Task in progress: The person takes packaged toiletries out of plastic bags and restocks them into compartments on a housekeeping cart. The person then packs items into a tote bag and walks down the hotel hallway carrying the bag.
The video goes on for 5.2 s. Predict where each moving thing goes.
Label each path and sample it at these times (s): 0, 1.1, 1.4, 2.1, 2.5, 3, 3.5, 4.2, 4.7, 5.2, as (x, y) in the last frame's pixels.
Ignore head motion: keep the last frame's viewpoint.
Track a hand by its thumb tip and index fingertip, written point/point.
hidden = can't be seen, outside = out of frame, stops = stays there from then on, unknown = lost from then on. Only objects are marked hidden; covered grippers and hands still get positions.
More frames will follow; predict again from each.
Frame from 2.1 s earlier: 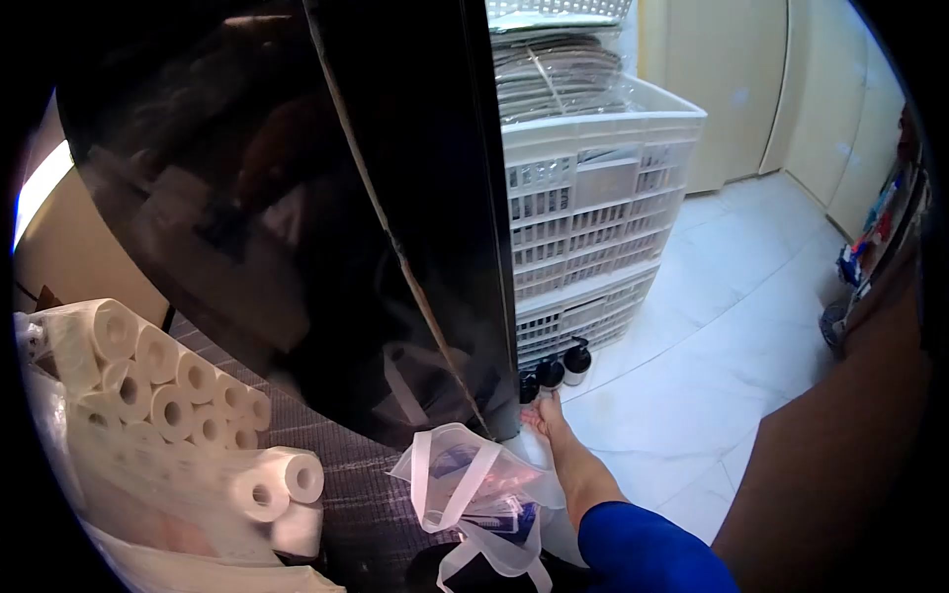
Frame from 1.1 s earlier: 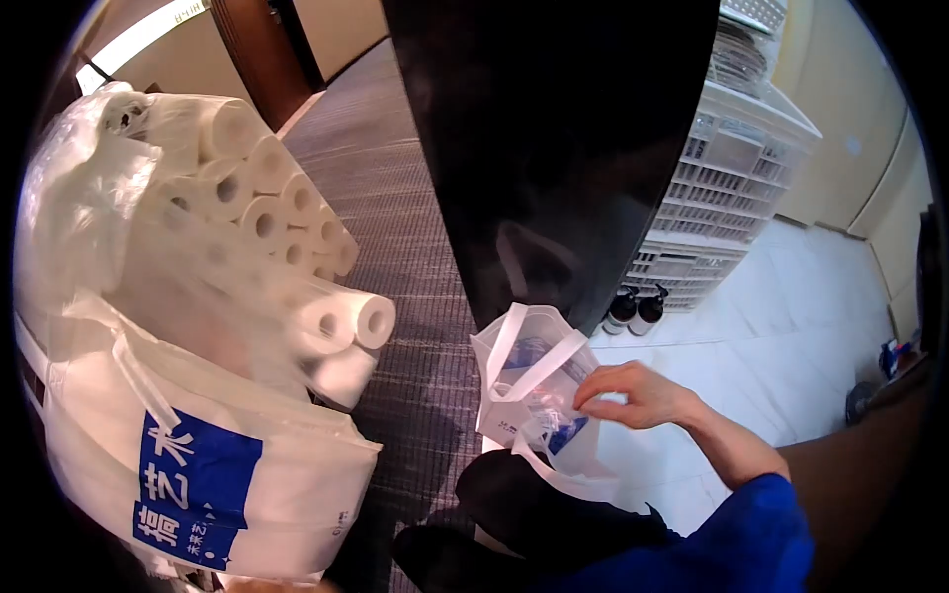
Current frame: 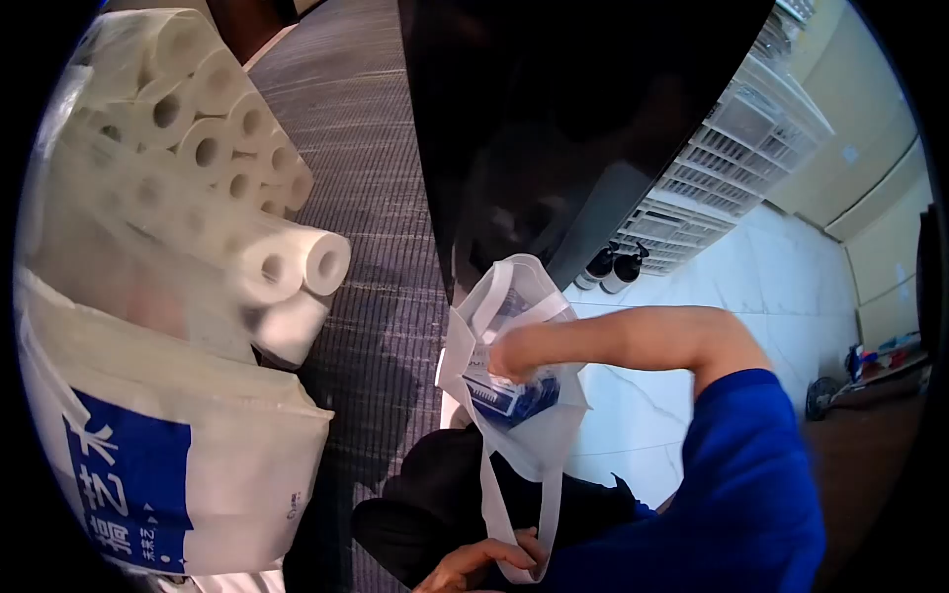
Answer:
white translucent tote bag: (515, 371) (499, 403) (528, 375) (564, 415) hidden hidden hidden hidden hidden hidden
clear plastic bag of toiletries: (512, 393) (544, 380) (542, 384) (631, 499) hidden hidden hidden hidden hidden hidden
left hand: outside/(523, 569) outside/(505, 576) (437, 554)/(470, 506) unknown
right hand: (522, 372)/(513, 369) (545, 385)/(530, 357) (529, 370)/(522, 355) (627, 507)/(671, 475) unknown

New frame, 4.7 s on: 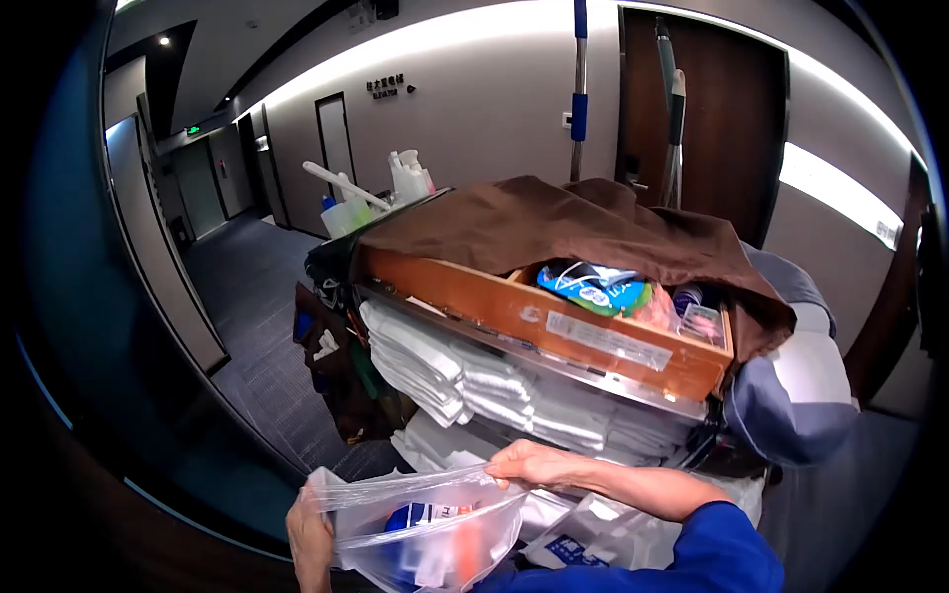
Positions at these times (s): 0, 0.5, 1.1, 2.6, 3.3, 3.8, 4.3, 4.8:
white translucent tote bag: hidden hidden hidden (397, 471) (418, 413) (414, 417) (446, 418) (470, 428)
clear plastic bag of toiletries: (423, 534) (402, 471) (387, 433) (380, 435) (408, 445) (426, 450) (421, 453) (439, 471)
brown cloth cart cover: (571, 225) (571, 225) (549, 189) (465, 224) stops
large bunch of blue sachets: (408, 526) (376, 493) (355, 455) (374, 495) (410, 521) (411, 514) (413, 508) (423, 521)
left hand: (308, 490)/(320, 489) (305, 442)/(344, 464) (296, 407)/(325, 395) (313, 407)/(355, 402) (345, 424)/(385, 429) (379, 451)/(408, 454) (338, 420)/(378, 414) (362, 441)/(394, 441)
right hand: (485, 471)/(501, 489) (456, 403)/(476, 417) (573, 139)/(575, 138) (424, 477)/(394, 469) (448, 503)/(430, 494) (462, 491)/(446, 485) (458, 489)/(447, 484) (473, 510)/(450, 496)

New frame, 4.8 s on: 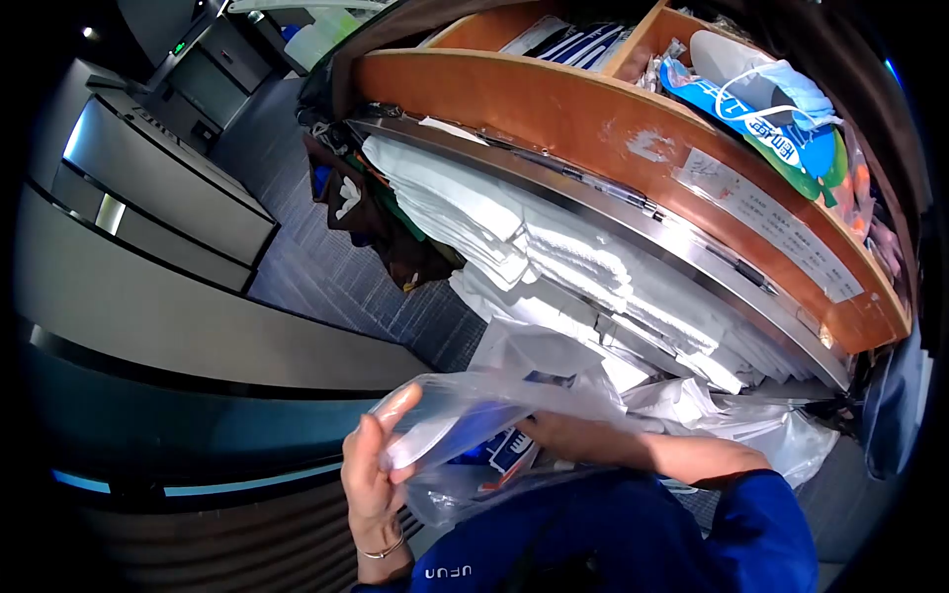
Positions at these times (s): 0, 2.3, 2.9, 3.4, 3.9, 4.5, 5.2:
white translucent tote bag: (534, 359) (501, 327) hidden hidden hidden hidden hidden
clear plastic bag of toiletries: (482, 442) (417, 370) (443, 397) (492, 409) (488, 386) (530, 343) (533, 336)
brown cloth cart cover: (808, 52) (808, 52) (808, 52) (808, 52) outside outside outside
large bunch of blue sachets: (474, 448) (431, 428) hidden outside hidden (815, 40) (796, 47)
left hand: (358, 413)/(412, 392) (318, 303)/(365, 286) (319, 339)/(371, 317) (344, 351)/(401, 334) (356, 363)/(398, 327) (370, 335)/(427, 316) (391, 341)/(426, 303)
right hand: (538, 430)/(510, 410) (473, 426)/(424, 388) unknown

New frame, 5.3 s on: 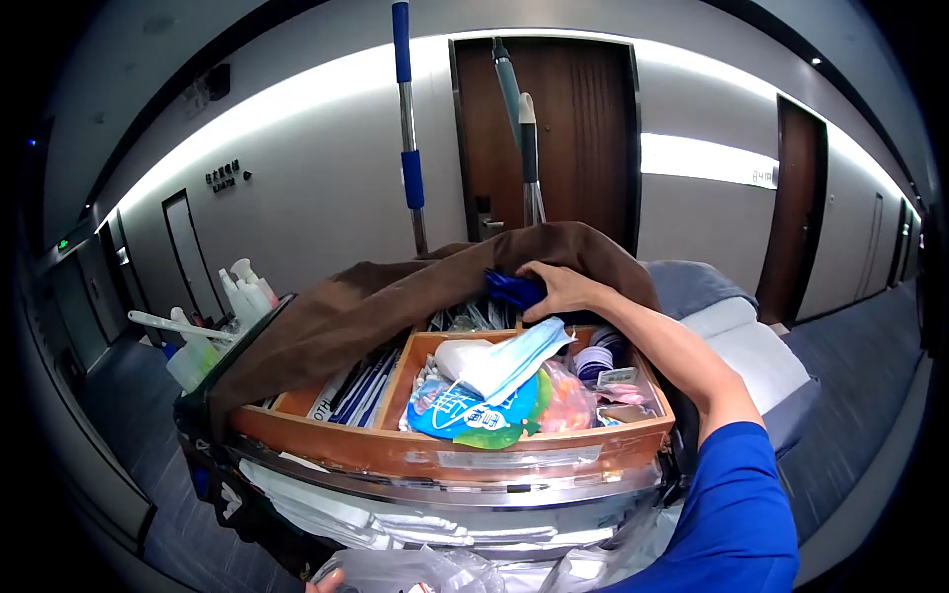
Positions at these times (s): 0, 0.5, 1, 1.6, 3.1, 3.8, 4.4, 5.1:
white translucent tote bag: hidden hidden hidden hidden (376, 590) (410, 592) (398, 592) (342, 579)
clear plastic bag of toiletries: (400, 572) (412, 576) (412, 584) (418, 573) outside outside outside outside
large bunch of blue sachets: (515, 291) (522, 290) (536, 313) (538, 316) hidden hidden hidden hidden
left hand: (313, 591)/(331, 570) outside/(335, 580) outside/(333, 592) outside/(339, 584) outside outside outside outside
right hand: (527, 320)/(523, 273) (538, 302)/(535, 286) (556, 320)/(537, 298) (542, 317)/(546, 306) outside outside outside outside

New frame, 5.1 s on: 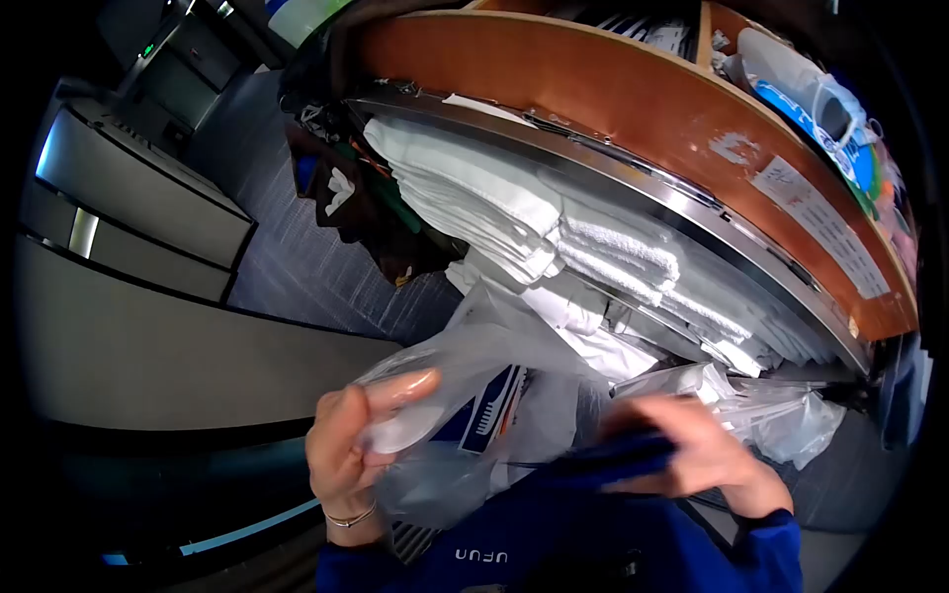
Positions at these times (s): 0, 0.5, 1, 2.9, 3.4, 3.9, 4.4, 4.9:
white translucent tote bag: (519, 348) (498, 412) (530, 441) hidden hidden hidden hidden hidden
clear plastic bag of toiletries: (460, 430) (468, 489) (497, 514) hidden hidden (574, 394) (567, 396) (570, 407)
small bunch of blue sachets: (608, 460) hidden hidden hidden hidden (885, 111) (879, 117) (881, 125)
left hand: (337, 387)/(419, 385) (438, 476)/(485, 454) (433, 490)/(483, 477) unknown
right hand: (621, 464)/(608, 427) (454, 465)/(423, 444) (478, 481)/(445, 462) unknown

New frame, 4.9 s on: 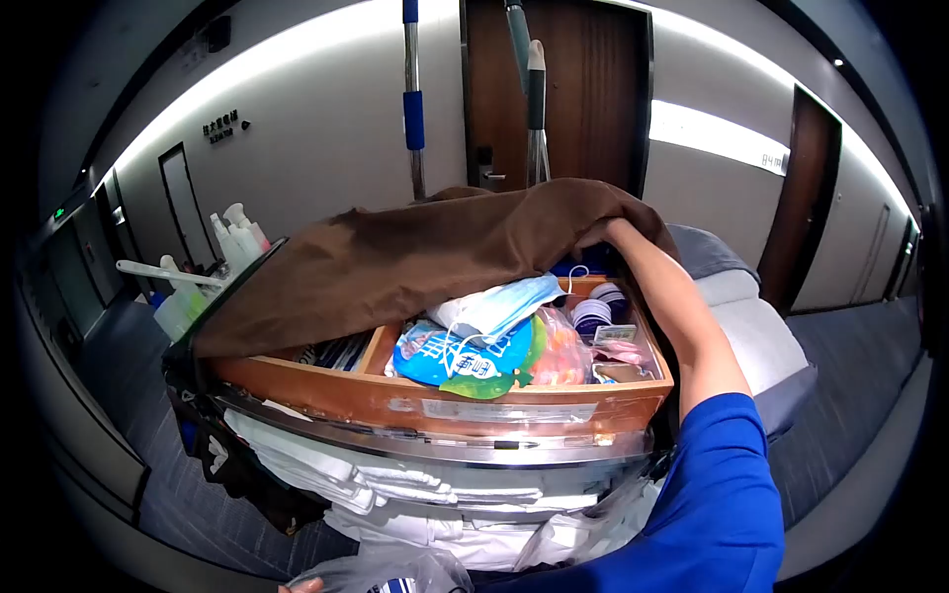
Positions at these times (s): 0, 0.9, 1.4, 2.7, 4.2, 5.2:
white translucent tote bag: hidden hidden hidden (371, 592) (350, 583) (478, 584)
clear plastic bag of toiletries: (389, 574) (390, 556) (389, 565) outside outside outside
left hand: outside/(301, 578) (286, 565)/(320, 561) (278, 566)/(305, 555) (275, 587)/(311, 571) outside outside/(435, 582)
right hand: (578, 253)/(570, 233) (573, 246)/(571, 227) (572, 254)/(571, 240) outside (389, 588)/(378, 578) outside

